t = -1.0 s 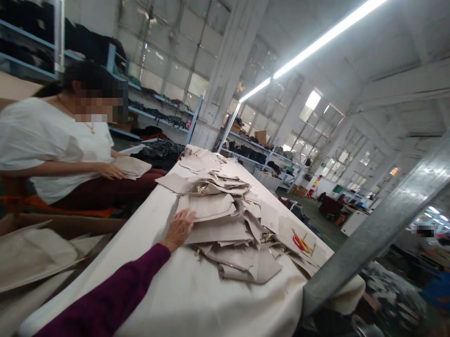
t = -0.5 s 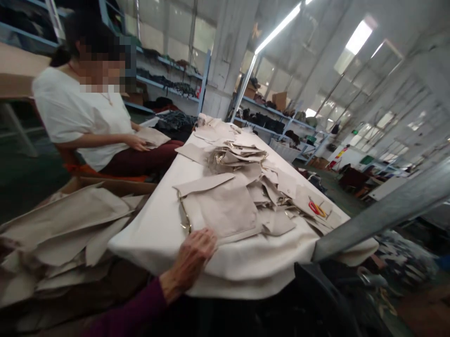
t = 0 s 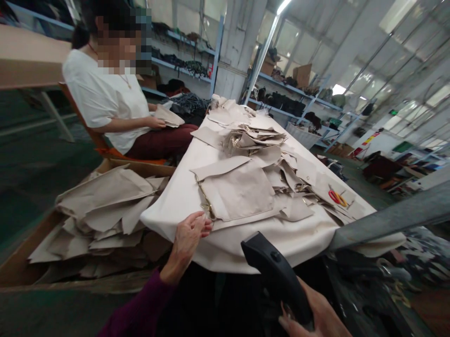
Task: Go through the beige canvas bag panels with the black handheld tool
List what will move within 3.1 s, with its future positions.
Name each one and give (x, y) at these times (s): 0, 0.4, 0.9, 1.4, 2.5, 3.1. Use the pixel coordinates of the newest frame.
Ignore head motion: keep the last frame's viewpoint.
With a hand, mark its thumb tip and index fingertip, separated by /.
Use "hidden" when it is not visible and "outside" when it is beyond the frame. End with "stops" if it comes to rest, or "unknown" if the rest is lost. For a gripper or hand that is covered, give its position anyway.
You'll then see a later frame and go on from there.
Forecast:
black handheld tool: hidden (246, 234) (255, 232) (242, 201) (238, 192) (244, 202)
beige canvas bag panel: (236, 192) (236, 189) (235, 189) (228, 181) (237, 213) (244, 210)
left hand: (208, 214)/(207, 214) (213, 201)/(210, 203) (216, 204)/(212, 205) (211, 202)/(209, 197) (208, 195)/(208, 204) (209, 201)/(207, 201)

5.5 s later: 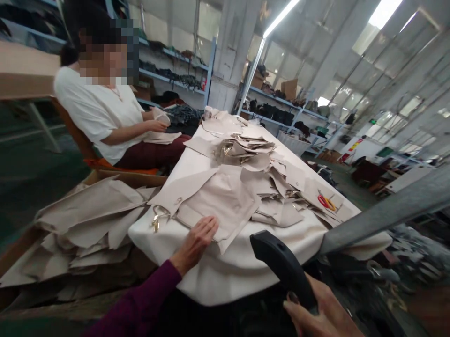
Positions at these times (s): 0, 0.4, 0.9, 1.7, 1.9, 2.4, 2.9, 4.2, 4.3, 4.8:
black handheld tool: (283, 265) (236, 247) (240, 246) (215, 206) (197, 207) (192, 206) (200, 200) (202, 210) (214, 201) (253, 213)
beige canvas bag panel: (212, 204) (211, 200) (206, 199) (213, 194) (213, 193) (211, 193) (214, 194) (218, 196) (224, 199) (212, 213)
left hand: (212, 235)/(220, 225) (207, 240)/(213, 218) (205, 235)/(213, 215) (170, 199)/(174, 206) (165, 196)/(171, 198) (169, 205)/(177, 199) (171, 208)/(178, 203) (174, 211)/(186, 211) (172, 215)/(185, 215) (202, 193)/(202, 191)
right hand: (288, 307)/(288, 301) (240, 272)/(241, 266) (244, 270)/(245, 265) (216, 225)/(221, 225) (200, 228)/(203, 226) (194, 226)/(196, 223) (200, 218)/(205, 217) (203, 230)/(205, 226) (213, 218)/(217, 218) (251, 230)/(254, 231)

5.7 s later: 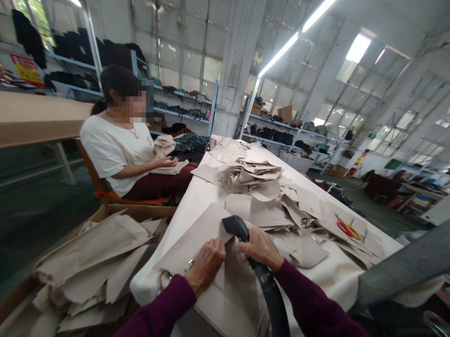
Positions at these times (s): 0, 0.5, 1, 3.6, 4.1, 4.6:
black handheld tool: (239, 230) (280, 237) (348, 307) hidden (264, 301) (231, 270)
beige canvas bag panel: (218, 267) (225, 273) (240, 276) (250, 267) (240, 271) (246, 265)
left hand: (217, 250)/(222, 252) (216, 239)/(217, 243) (251, 306)/(255, 283) (218, 236)/(215, 214) (203, 246)/(211, 244) (200, 254)/(210, 255)
right hand: (239, 245)/(244, 248) (278, 256)/(285, 259) outside unknown

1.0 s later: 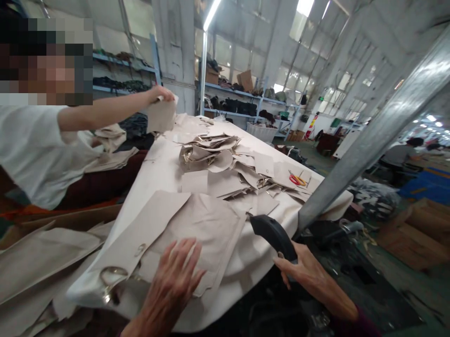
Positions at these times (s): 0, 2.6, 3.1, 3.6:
black handheld tool: (274, 235) hidden (202, 257) (170, 242)
beige canvas bag panel: (186, 243) (194, 233) (190, 240) (192, 232)
left hand: (200, 264)/(202, 244) (150, 215)/(147, 194) (140, 230)/(156, 225) (135, 238)/(152, 236)

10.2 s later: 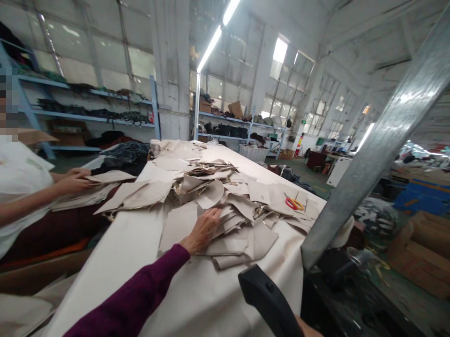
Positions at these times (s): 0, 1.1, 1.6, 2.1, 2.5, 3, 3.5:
black handheld tool: hidden (151, 319) (145, 255) (185, 298) (156, 317) outside outside
beige canvas bag panel: (226, 220) (103, 278) (82, 289) outside outside outside outside
left hand: (219, 217)/(223, 213) (84, 290)/(106, 263) (91, 287)/(108, 263) outside outside (24, 334)/(48, 319) outside

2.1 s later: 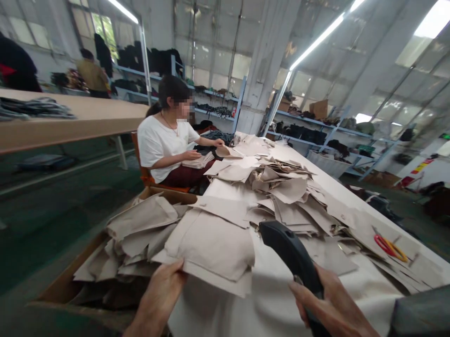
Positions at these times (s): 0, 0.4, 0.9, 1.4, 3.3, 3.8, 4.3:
black handheld tool: (292, 255) (265, 254) (250, 260) (240, 254) (271, 288) hidden hidden
beige canvas bag panel: (210, 243) (222, 254) (217, 255) (226, 258) (236, 279) (240, 281) (244, 283)
left hand: (189, 273)/(190, 271) (226, 314)/(226, 328) (195, 221)/(200, 221) (204, 221)/(204, 229) (194, 265)/(189, 258) unknown
right hand: (290, 278)/(295, 288) (264, 279)/(271, 283) (248, 286)/(252, 282) (239, 280)/(242, 276) (274, 322)/(272, 308) unknown

